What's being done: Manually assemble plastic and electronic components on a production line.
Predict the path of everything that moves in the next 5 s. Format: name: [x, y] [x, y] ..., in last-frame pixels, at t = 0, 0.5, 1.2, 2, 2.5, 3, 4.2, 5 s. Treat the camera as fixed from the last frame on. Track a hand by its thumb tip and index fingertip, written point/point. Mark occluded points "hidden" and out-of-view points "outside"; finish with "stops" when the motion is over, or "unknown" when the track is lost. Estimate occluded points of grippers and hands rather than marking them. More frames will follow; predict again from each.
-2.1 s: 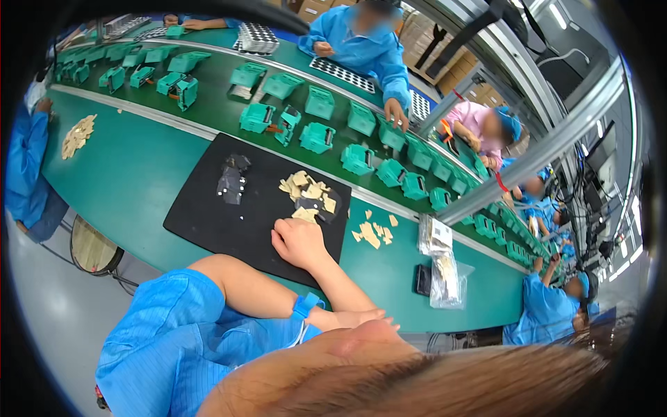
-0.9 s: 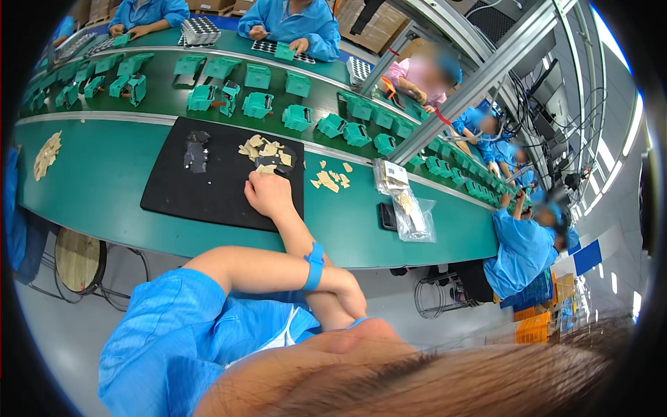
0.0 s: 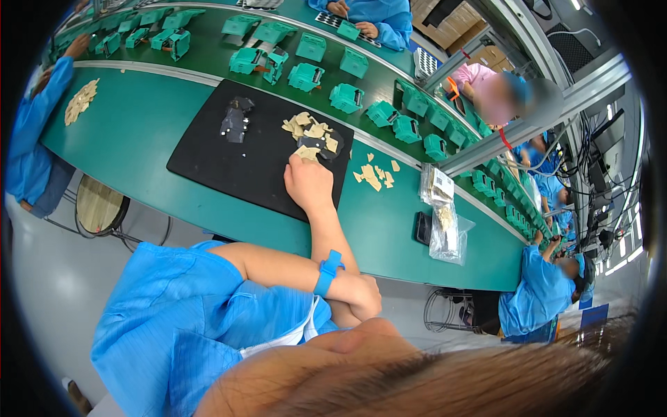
left hand: [366, 320]/[360, 313] [355, 286]/[369, 279] [302, 219]/[303, 218] [251, 2]/outside [302, 179]/[309, 172] [295, 179]/[287, 174] [291, 170]/[291, 164] [291, 168]/[294, 166]
right hand: [289, 167]/[295, 167] [355, 171]/[360, 164] [365, 172]/[365, 166] [363, 173]/[363, 170] [353, 173]/[353, 167] [316, 166]/[319, 157] [299, 169]/[305, 164] [299, 168]/[306, 158]

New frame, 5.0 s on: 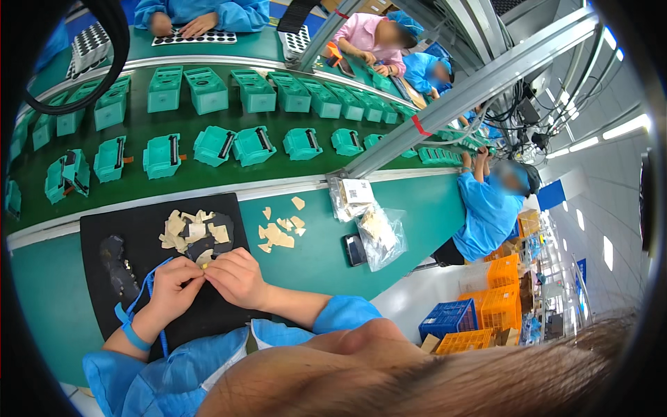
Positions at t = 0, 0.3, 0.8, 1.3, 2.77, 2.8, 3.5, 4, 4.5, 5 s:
black adhesive flex antenna: [205, 260] [204, 260] [214, 259] [210, 263] [228, 257] [228, 256] [209, 266] [210, 270] [209, 274] [218, 279]
right hand: [209, 277]/[209, 268] [210, 275]/[210, 268] [218, 273]/[216, 269] [217, 279]/[214, 273] [229, 276]/[225, 272] [231, 277]/[228, 274] [216, 284]/[214, 278] [218, 282]/[214, 277] [214, 283]/[210, 278] [263, 257]/[266, 257]

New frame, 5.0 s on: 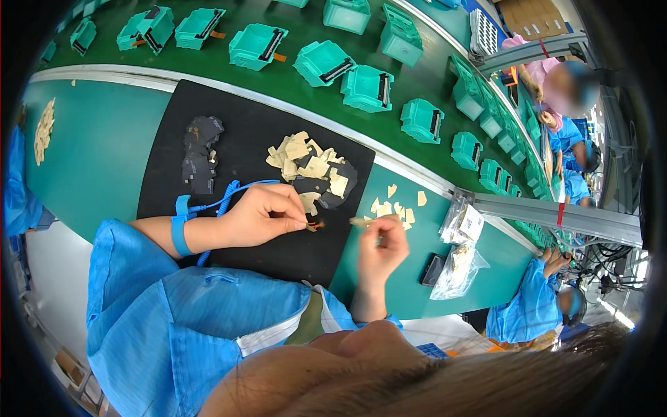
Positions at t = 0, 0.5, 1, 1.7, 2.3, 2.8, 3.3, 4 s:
green plastic housing: [422, 121] [422, 121] [422, 121] [422, 121] [422, 121] [422, 121] [422, 121] [348, 246]
black adhesive flex antenna: [312, 223] [341, 225] [337, 218] [338, 234] [335, 235] hidden hidden hidden
left hand: [300, 229]/[304, 226] [327, 228]/[331, 225] [323, 219]/[327, 218] [324, 244]/[329, 239] [325, 247]/[328, 242] [323, 216]/[347, 205] [309, 211]/[332, 201] [318, 260]/[366, 221]
right hand: [367, 224]/[370, 227] [348, 229]/[354, 224] [328, 222]/[337, 222] [327, 234]/[332, 228] [330, 240]/[333, 236] [389, 225]/[399, 228] [392, 170]/[400, 154] [363, 256]/[375, 200]

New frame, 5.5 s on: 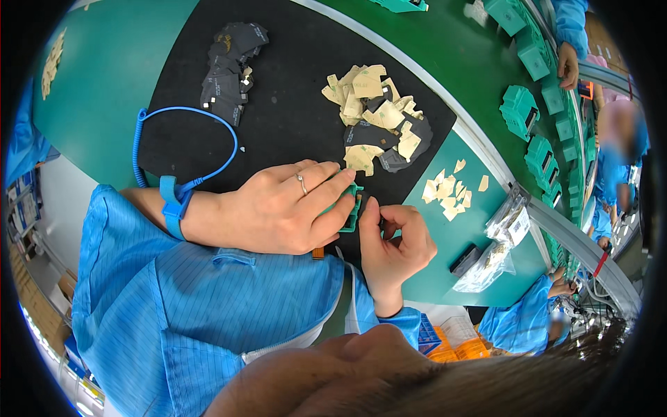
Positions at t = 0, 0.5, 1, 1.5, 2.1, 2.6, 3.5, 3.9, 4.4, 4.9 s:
green plastic housing: [348, 208] [349, 205] [358, 218] [347, 231] [348, 231] [339, 231] [485, 41] [442, 2] [513, 40] [513, 40]
black adhesive flex antenna: [370, 208] [371, 203] [380, 217] [357, 232] [356, 232] [345, 227] [522, 24] outside [519, 9] [519, 9]
black adhesive flex antenna: [409, 143] [409, 143] [409, 143] [409, 143] [409, 143] [409, 143] [409, 143] [409, 147] [409, 161] [405, 157]
left hand: [333, 229]/[341, 193] [331, 227]/[345, 192] [334, 236]/[353, 204] [317, 248]/[328, 212] [317, 249]/[326, 213] [315, 249]/[325, 215] [431, 37]/outside outside [391, 162]/[409, 144] [400, 155]/[403, 149]
right hand: [369, 202]/[382, 216] [371, 197]/[382, 211] [381, 205]/[385, 210] [355, 218]/[362, 226] [351, 223]/[364, 231] [345, 217]/[359, 229] [403, 190]/[416, 188] [405, 158]/[420, 148] [410, 163]/[418, 167] [415, 161]/[414, 153]

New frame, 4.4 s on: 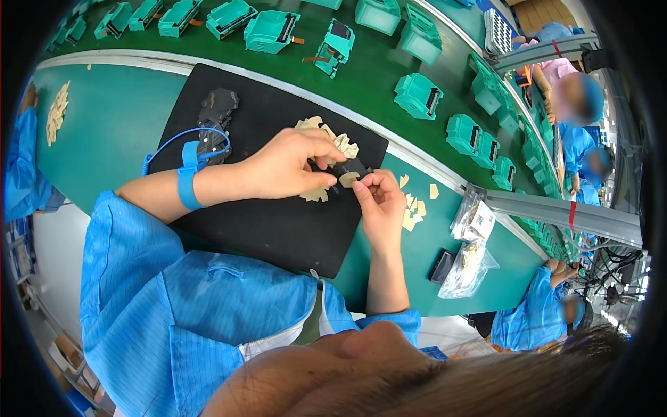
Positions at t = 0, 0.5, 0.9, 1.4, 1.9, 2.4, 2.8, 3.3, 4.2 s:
black adhesive flex antenna: [349, 179] [341, 174] [343, 191] [335, 210] [337, 209] [339, 202] [344, 212] [350, 212] [335, 213]
left hand: [328, 179]/[339, 162] [332, 170]/[332, 164] [333, 190]/[340, 176] [309, 217]/[319, 194] [329, 209]/[331, 204] [326, 210]/[327, 208] [336, 212]/[339, 208] [339, 214]/[341, 212] [320, 228]/[327, 223]
right hand: [352, 182]/[359, 184] [355, 180]/[354, 174] [350, 192]/[355, 191] [347, 213]/[349, 209] [343, 208]/[346, 207] [340, 210]/[339, 208] [419, 215]/[419, 203] [348, 214]/[355, 217] [390, 216]/[390, 219]

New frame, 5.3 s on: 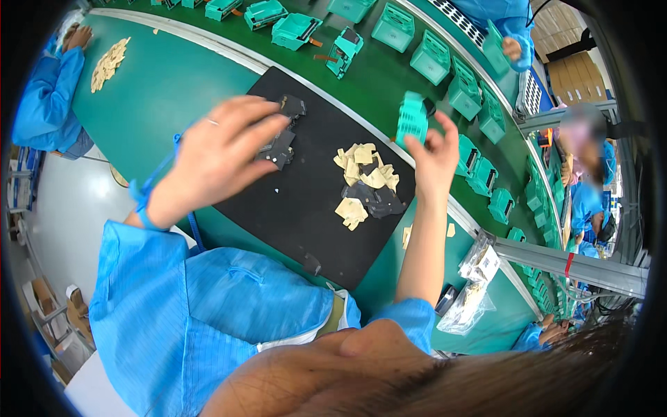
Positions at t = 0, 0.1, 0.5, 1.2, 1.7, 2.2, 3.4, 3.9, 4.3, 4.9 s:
green plastic housing: [414, 120] [377, 164] [343, 226] [339, 221] [343, 212] stops
black adhesive flex antenna: hidden hidden [398, 226] [355, 238] [355, 235] [356, 235] [357, 234] [356, 233] [355, 237] [344, 233]
left hand: [265, 167]/[282, 120] [299, 199]/[328, 152] [315, 242]/[350, 201] [309, 250]/[334, 224] [321, 245]/[339, 227] [322, 244]/[339, 228] [322, 244]/[340, 225] [322, 243]/[342, 224] [319, 243]/[341, 221] [320, 249]/[337, 220]
right hand: [406, 139]/[433, 113] [377, 189]/[410, 148] [387, 238]/[405, 227] [359, 233]/[370, 245] [358, 235]/[366, 245] [360, 236]/[368, 245] [360, 235]/[368, 243] [360, 232]/[368, 241] [361, 230]/[369, 239] [351, 227]/[356, 235]

